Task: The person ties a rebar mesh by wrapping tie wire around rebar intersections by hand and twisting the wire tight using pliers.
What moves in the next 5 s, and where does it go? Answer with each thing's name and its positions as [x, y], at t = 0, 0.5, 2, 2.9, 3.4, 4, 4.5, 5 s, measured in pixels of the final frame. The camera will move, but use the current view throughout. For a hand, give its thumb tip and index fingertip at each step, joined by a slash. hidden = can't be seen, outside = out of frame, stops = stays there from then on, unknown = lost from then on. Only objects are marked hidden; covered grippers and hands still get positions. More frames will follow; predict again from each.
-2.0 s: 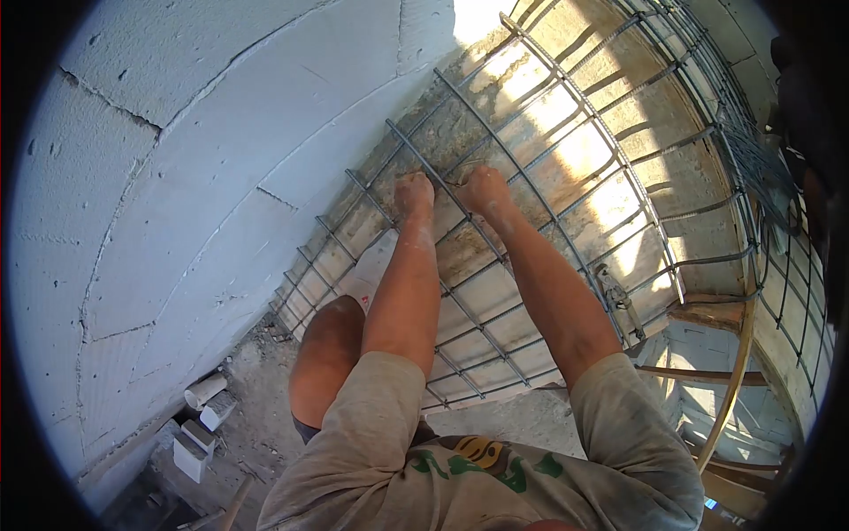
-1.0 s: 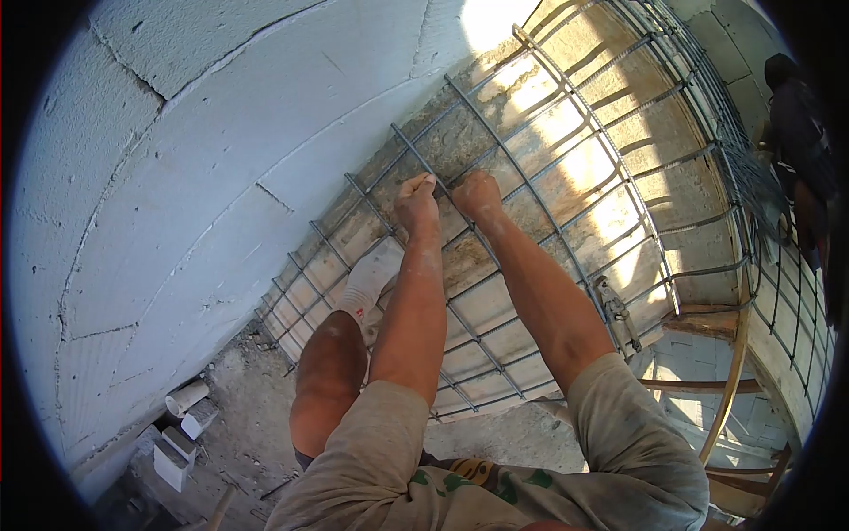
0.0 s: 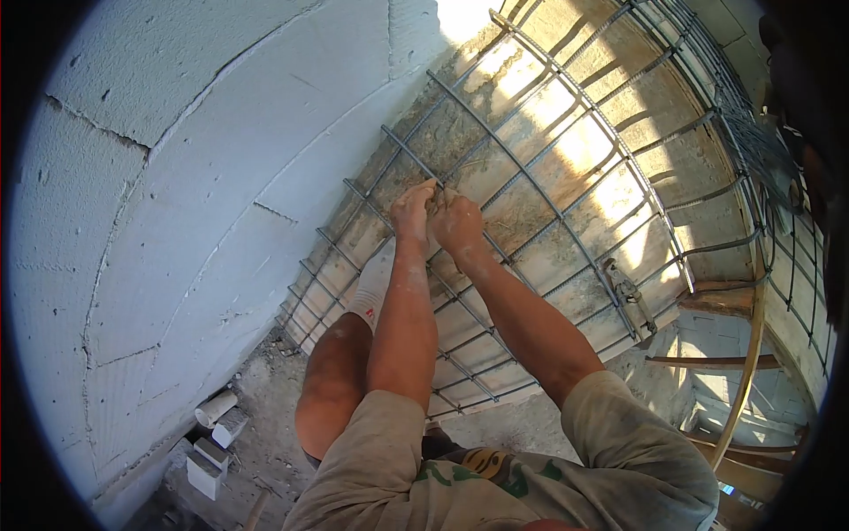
metal pliers: [627, 297] [627, 297] [627, 297] [627, 297] [627, 297] [625, 295] [623, 296] [461, 296]
left hand: [428, 186]/[431, 181] [432, 175]/[431, 178] [429, 192]/[431, 180] [447, 182]/[442, 200] [440, 182]/[431, 194] [447, 187]/[433, 200] [445, 191]/[426, 198] [429, 186]/[427, 183]
right hand: [438, 204]/[445, 212] [426, 218]/[429, 220] [441, 190]/[448, 194] [449, 190]/[449, 200] [450, 194]/[453, 205] [636, 321]/[657, 302] [636, 334]/[644, 316] [459, 321]/[456, 310]

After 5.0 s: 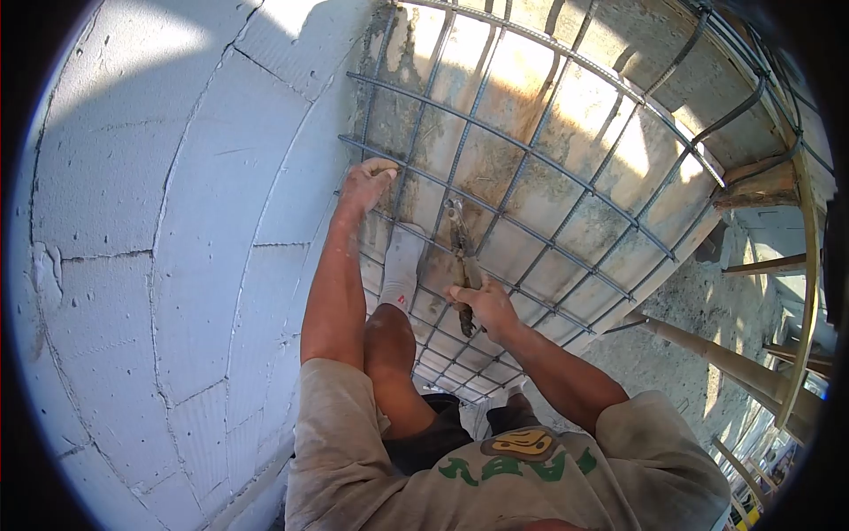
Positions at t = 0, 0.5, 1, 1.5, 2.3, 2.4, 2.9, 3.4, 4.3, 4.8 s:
metal pliers: [462, 263] [409, 230] [402, 230] [394, 231] [393, 232] [390, 244] [394, 228] [390, 239] stops
left hand: [392, 172]/[393, 169] [391, 174]/[396, 167] [392, 175]/[395, 168] [396, 179]/[397, 190] [417, 191]/[406, 195] [415, 191]/[394, 187] [416, 185]/[423, 198] [407, 195]/[388, 197] [419, 200]/[404, 212] [418, 197]/[401, 205]
right hand: [454, 290]/[453, 279] [396, 255]/[402, 231] [385, 251]/[394, 224] [380, 238]/[373, 244] [371, 263]/[387, 258] [367, 258]/[378, 256] [378, 261]/[366, 249] [374, 268]/[372, 267] [376, 264]/[375, 272] [373, 254]/[363, 260]

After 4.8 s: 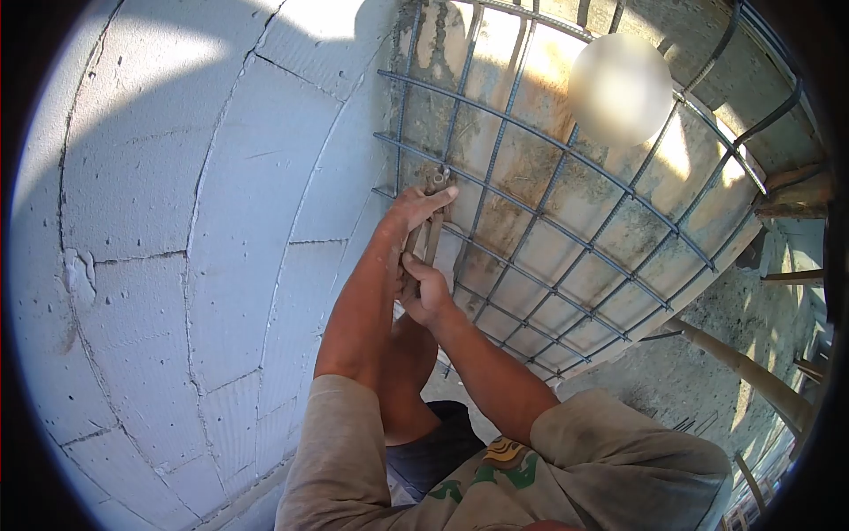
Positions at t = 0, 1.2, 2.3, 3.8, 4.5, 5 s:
metal pliers: [424, 235] [446, 234] [443, 217] [674, 207] [685, 214] [685, 214]
thin tie wire: hidden hidden hidden [494, 249] [636, 418] [611, 420]
left hand: [454, 197]/[437, 204] [461, 191]/[437, 190] [433, 188]/[451, 189] [492, 244]/[492, 249] [634, 407]/[632, 399] [607, 400]/[613, 390]
right hand: [408, 255]/[398, 260] [450, 255]/[436, 260] [427, 266]/[452, 248] [694, 239]/[715, 195] [641, 431]/[628, 420] [621, 432]/[607, 434]

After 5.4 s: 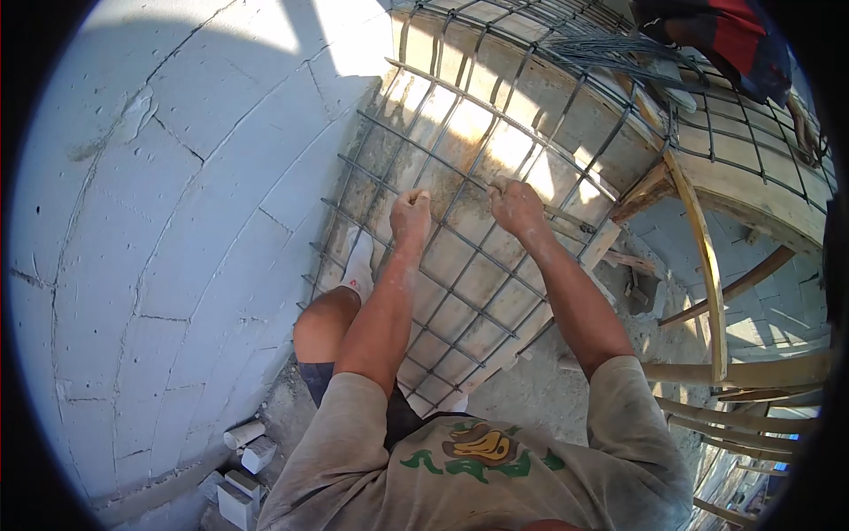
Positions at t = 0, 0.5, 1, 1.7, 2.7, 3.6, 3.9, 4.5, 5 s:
metal pliers: [554, 216] [554, 216] [554, 216] [554, 216] [554, 216] [540, 210] [457, 222] [419, 199] [415, 198]
thin tie wire: [460, 186] [439, 153] [431, 154] stops
left hand: [424, 193]/[421, 195] [421, 162]/[423, 163] [417, 156]/[421, 157] [421, 155]/[425, 156] [432, 153]/[430, 163] [421, 153]/[413, 159] [418, 157]/[417, 155] stops
right hand: [493, 192]/[496, 191] [452, 152]/[456, 151] [444, 149]/[450, 149] [430, 167]/[428, 168] [441, 190]/[441, 188] [562, 238]/[570, 211] [448, 234]/[443, 238] [412, 207]/[418, 192] [407, 203]/[409, 196]

